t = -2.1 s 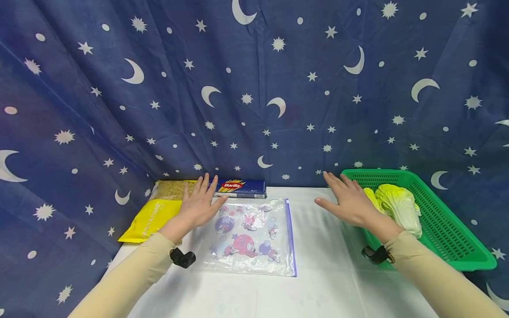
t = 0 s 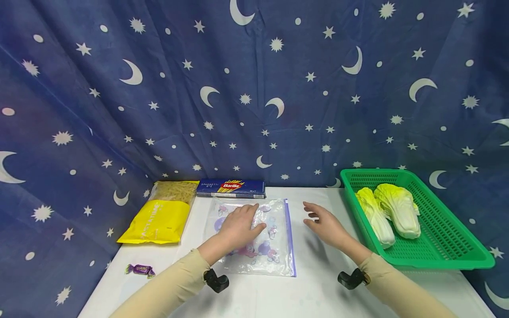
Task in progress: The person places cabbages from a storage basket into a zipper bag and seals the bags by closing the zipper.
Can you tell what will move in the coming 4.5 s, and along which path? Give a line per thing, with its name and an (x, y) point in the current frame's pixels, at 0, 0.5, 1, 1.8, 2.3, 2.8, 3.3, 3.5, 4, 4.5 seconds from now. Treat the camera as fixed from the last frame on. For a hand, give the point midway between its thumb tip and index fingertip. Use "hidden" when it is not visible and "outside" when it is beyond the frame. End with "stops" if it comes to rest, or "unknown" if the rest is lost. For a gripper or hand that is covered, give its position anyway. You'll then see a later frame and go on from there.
clear printed zipper bag with purple seal: (247, 237) (247, 237) (247, 237) (245, 236) (244, 235) (248, 235) (250, 236) (252, 239) (256, 238) (260, 235)
left hand: (261, 214) (275, 226) (285, 230) (283, 227) (276, 231) (273, 228) (275, 227) (274, 229) (275, 225) (263, 215)
right hand: (303, 211) (303, 218) (304, 220) (305, 220) (298, 219) (290, 223) (292, 222) (293, 220) (294, 218) (297, 218)

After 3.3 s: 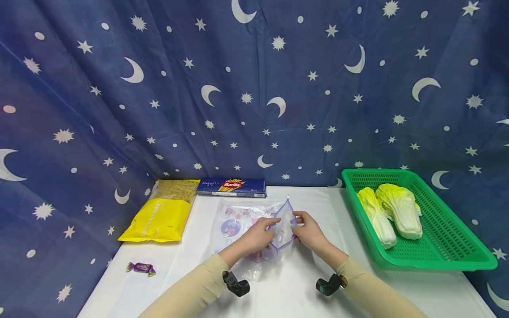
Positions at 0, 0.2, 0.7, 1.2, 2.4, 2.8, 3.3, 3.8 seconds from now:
clear printed zipper bag with purple seal: (251, 236) (253, 238) (256, 237) (261, 235) (265, 229) stops
left hand: (276, 227) (275, 228) (276, 224) (264, 215) (258, 206) (260, 206) (265, 206) (266, 209)
right hand: (293, 221) (294, 219) (295, 218) (298, 218) (301, 214) (301, 215) (299, 220) (320, 205)

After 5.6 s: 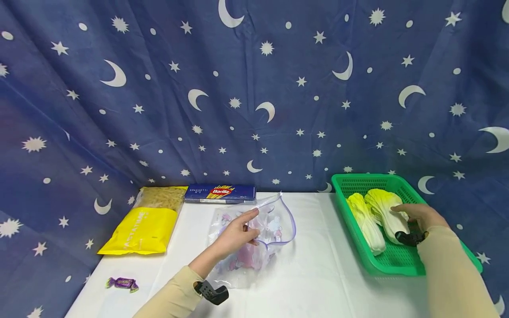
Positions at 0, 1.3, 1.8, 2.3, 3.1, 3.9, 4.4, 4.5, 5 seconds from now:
larger napa cabbage: (388, 215) (384, 215) (384, 199) (385, 182) (323, 185) (285, 210) (286, 223) (286, 224) (290, 228)

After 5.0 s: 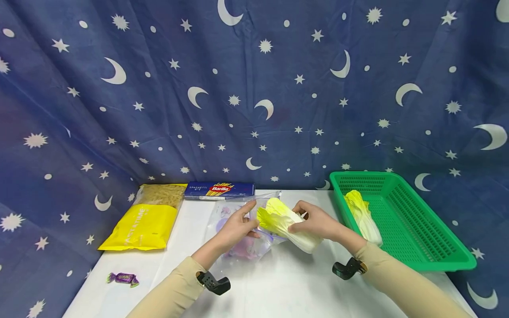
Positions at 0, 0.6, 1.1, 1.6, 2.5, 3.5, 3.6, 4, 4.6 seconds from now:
larger napa cabbage: (287, 223) (284, 226) (283, 224) (280, 229) (278, 224) (279, 217) (280, 216) (280, 218) (280, 222)
left hand: (257, 212) (262, 212) (266, 216) (266, 216) (264, 218) (266, 224) (266, 225) (269, 226) (270, 224)
right hand: (291, 223) (284, 227) (285, 218) (280, 222) (283, 219) (287, 212) (287, 212) (286, 215) (286, 218)

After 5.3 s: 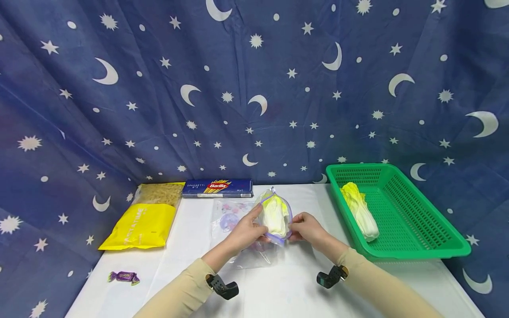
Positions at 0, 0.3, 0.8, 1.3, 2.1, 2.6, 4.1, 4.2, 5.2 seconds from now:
clear printed zipper bag with purple seal: (252, 231) (251, 230) (251, 228) (252, 230) (251, 224) (251, 219) (254, 205) stops
larger napa cabbage: (275, 216) (273, 216) (269, 216) (267, 215) (264, 205) (262, 199) (249, 211) (249, 211) (244, 215)
left hand: (264, 217) (261, 217) (255, 210) (250, 211) (244, 198) (242, 189) (238, 168) stops
right hand: (290, 224) (288, 222) (287, 216) (284, 210) (282, 197) (280, 189) (277, 170) (276, 170) (274, 177)

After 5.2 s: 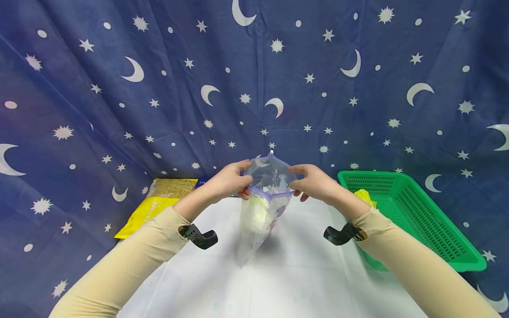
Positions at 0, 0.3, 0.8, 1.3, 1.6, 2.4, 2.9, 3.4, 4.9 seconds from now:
clear printed zipper bag with purple seal: (264, 207) (262, 207) (248, 206) (243, 215) (247, 217) (254, 224) stops
larger napa cabbage: (257, 214) (255, 214) (236, 216) (231, 222) (233, 223) (238, 224) stops
left hand: (251, 169) (250, 169) (247, 168) (252, 182) (256, 187) (263, 196) (266, 201) (265, 202) (266, 206)
right hand: (288, 178) (286, 181) (276, 191) (273, 202) (281, 209) (293, 215) (317, 195) (342, 182) (375, 202)

